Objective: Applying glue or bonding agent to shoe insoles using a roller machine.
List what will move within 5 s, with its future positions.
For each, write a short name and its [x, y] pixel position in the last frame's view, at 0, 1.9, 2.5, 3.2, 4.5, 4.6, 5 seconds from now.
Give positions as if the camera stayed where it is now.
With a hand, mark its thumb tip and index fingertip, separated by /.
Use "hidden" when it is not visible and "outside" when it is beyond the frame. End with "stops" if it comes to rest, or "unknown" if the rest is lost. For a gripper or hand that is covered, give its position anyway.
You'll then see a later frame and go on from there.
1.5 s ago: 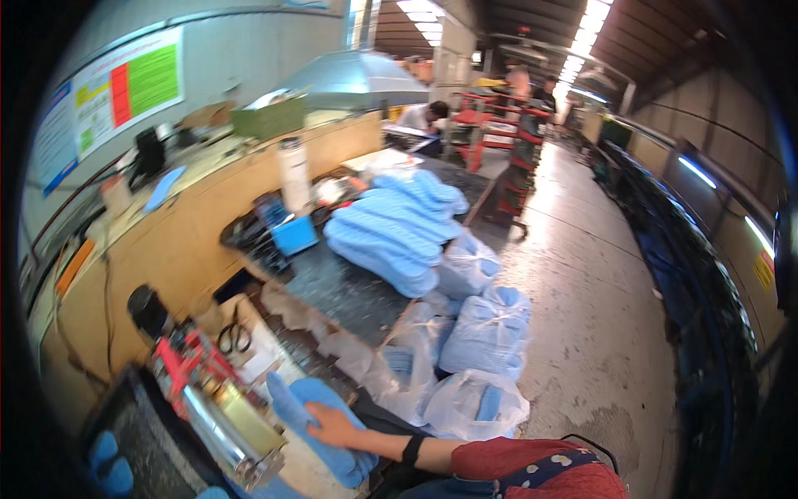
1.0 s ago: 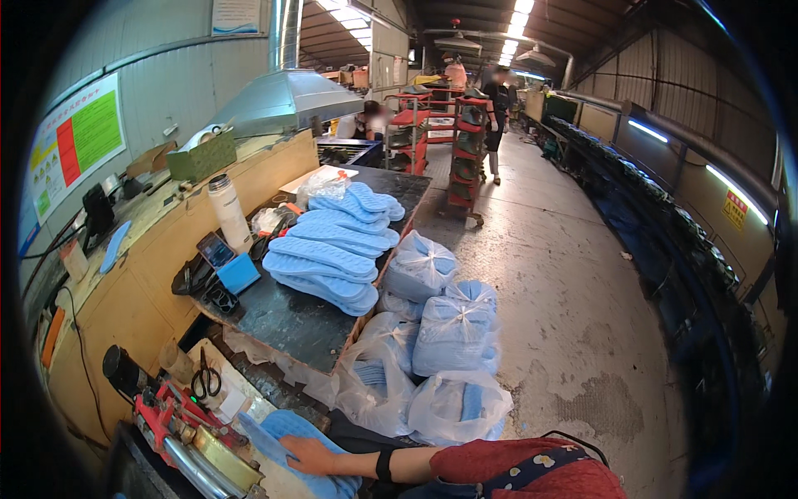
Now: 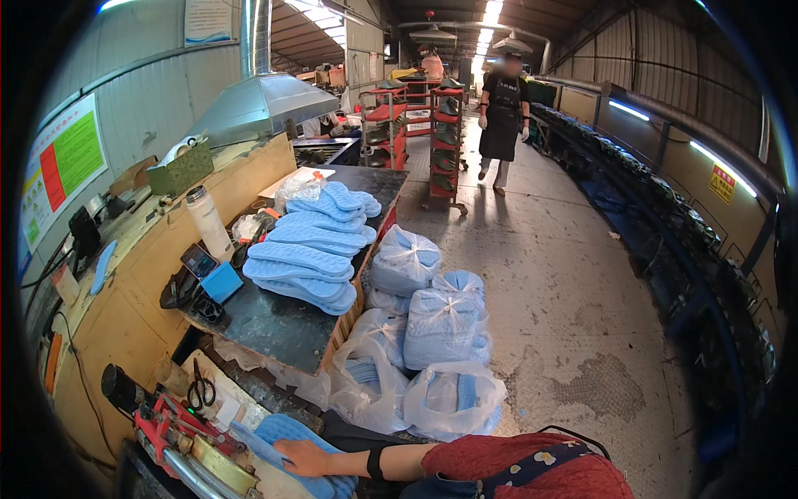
blue insole: [261, 448] [270, 447] [231, 441] [219, 465] outside outside outside
right hand: [284, 462]/[274, 446] [290, 462]/[286, 443] [258, 419]/[231, 421] [284, 464]/[264, 437] [307, 451]/[293, 435] stops

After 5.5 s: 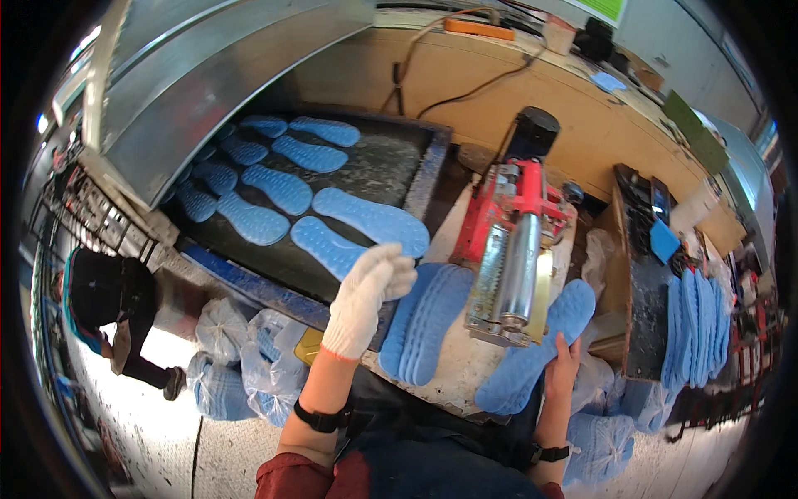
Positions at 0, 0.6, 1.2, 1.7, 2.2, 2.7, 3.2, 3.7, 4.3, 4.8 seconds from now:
blue insole: [544, 343] [538, 280] [515, 273] [447, 310] [404, 260] [411, 178] [404, 186] [400, 182] stops
blue insole: hidden hidden hidden hidden [496, 366] [496, 366] [497, 364] [486, 367] [570, 320] [558, 277]
left hand: [379, 261]/[390, 245] [446, 248]/[464, 212] [467, 229]/[469, 202] [433, 287]/[452, 273] [356, 226]/[392, 222] [370, 156]/[388, 158] [383, 154]/[371, 164] [312, 263]/[333, 268] [297, 275]/[318, 265] [445, 247]/[465, 195]
right hand: [558, 335]/[562, 323] [558, 310]/[570, 285] [525, 340]/[523, 334] [459, 326]/[470, 303] [482, 320]/[483, 314] [526, 347]/[530, 333] [518, 345]/[524, 333] [525, 341]/[528, 331] [565, 328]/[575, 306] [552, 311]/[561, 282]

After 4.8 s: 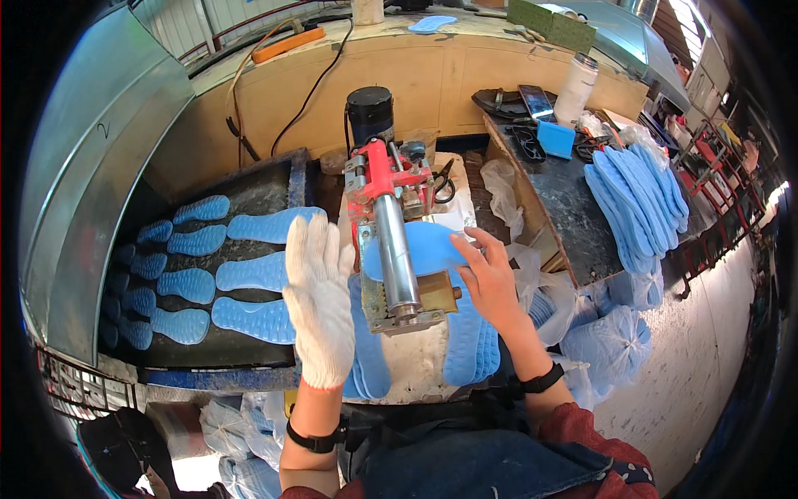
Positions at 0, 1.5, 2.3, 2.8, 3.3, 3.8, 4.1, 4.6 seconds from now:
blue insole: [418, 249] [291, 213] [283, 186] stops
stack of blue insoles: [367, 347] [367, 347] [367, 347] [354, 331] [363, 339] [378, 346] [401, 356] [383, 363]
stack of blue insoles: [470, 334] [470, 334] [470, 334] [468, 322] [453, 339] [457, 329] [453, 332] [459, 339]
left hand: [278, 289]/[300, 221] [239, 201]/[267, 189] [283, 176]/[267, 175] [371, 328]/[338, 310] [378, 310]/[338, 292] [392, 320]/[348, 290] [388, 310]/[357, 297] [367, 300]/[346, 276]
right hand: [465, 268]/[453, 239] [454, 320]/[452, 302] [453, 320]/[448, 304] [467, 313]/[498, 281] [448, 318]/[467, 275] [453, 315]/[472, 274] [437, 314]/[445, 286] [426, 315]/[429, 290]

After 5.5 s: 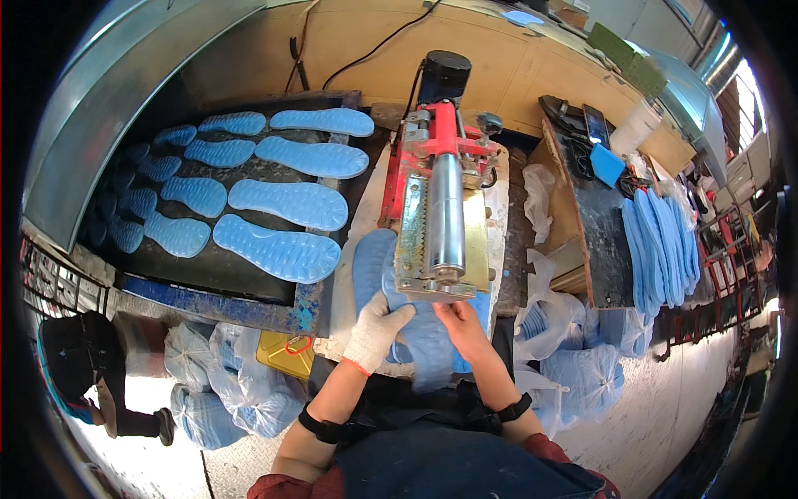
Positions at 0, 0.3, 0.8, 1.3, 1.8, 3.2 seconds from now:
blue insole: [424, 334] [390, 299] [387, 289] [393, 309] [390, 307] [386, 326]
left hand: [405, 307]/[404, 296] [379, 251]/[377, 237] [412, 257]/[386, 245] [394, 240]/[374, 243] [388, 242]/[368, 229] [361, 298]/[366, 280]
right hand: [433, 305]/[433, 296] [460, 296]/[461, 291] [456, 302]/[455, 295] [457, 300]/[457, 297] [456, 300]/[456, 296] [415, 334]/[411, 324]

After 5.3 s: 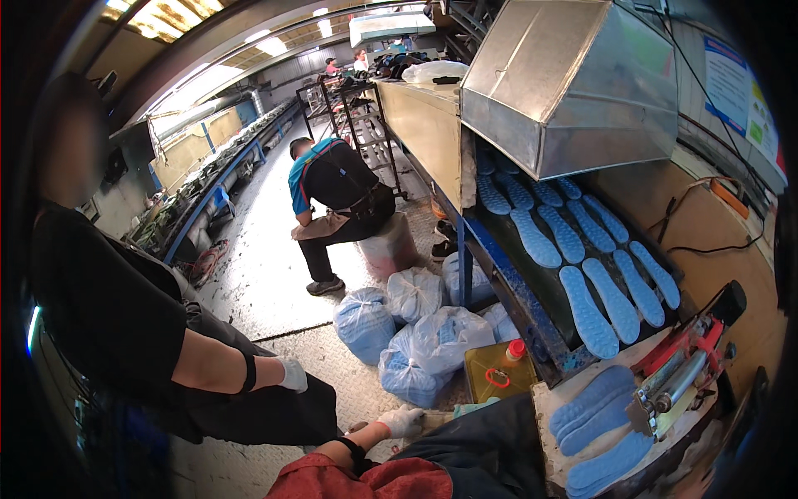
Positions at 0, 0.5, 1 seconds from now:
left hand: [421, 428]/[420, 416] [418, 438]/[415, 431] [418, 437]/[411, 432]

